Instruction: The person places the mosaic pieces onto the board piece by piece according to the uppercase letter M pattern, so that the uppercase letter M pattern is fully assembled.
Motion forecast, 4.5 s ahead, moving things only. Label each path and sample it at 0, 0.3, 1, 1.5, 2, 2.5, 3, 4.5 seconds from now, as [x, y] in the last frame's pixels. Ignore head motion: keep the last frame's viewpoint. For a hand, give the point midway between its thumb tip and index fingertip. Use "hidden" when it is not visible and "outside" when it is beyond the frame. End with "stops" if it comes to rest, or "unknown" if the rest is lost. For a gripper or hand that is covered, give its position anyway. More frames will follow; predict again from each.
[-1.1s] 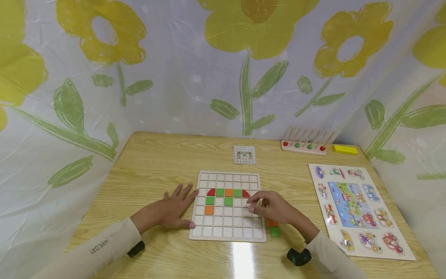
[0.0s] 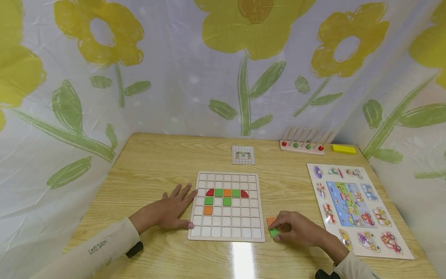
green square mosaic tile: [274, 232] [273, 232] [274, 234] [274, 235] [273, 227] [271, 220] [261, 217] [251, 204]
right hand: [265, 232] [264, 232] [262, 234] [263, 235] [260, 226] [258, 220] [254, 215] [243, 203]

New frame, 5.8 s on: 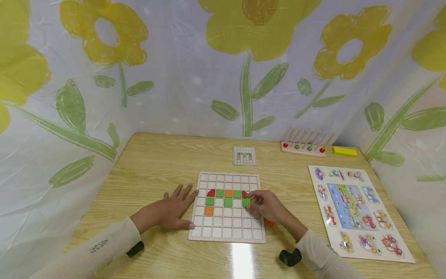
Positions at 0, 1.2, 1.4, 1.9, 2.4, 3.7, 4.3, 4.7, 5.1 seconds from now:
orange square mosaic tile: [269, 223] [269, 223] [269, 223] [269, 223] [269, 221] [271, 216] [269, 213] [267, 211] [262, 210]
right hand: [240, 201] [241, 203] [241, 203] [253, 207] [262, 217] [261, 215] [260, 211] [258, 210] [255, 209]

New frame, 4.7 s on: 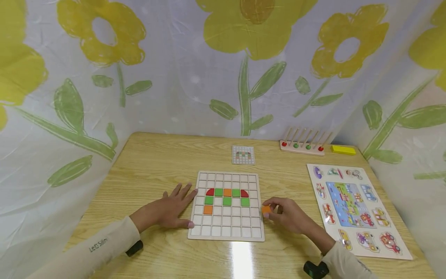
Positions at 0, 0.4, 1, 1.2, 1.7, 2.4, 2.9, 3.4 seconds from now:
orange square mosaic tile: [266, 209] [261, 209] [254, 209] [253, 209] [249, 209] stops
right hand: [257, 209] [254, 208] [248, 208] [246, 208] [242, 209] [241, 211] stops

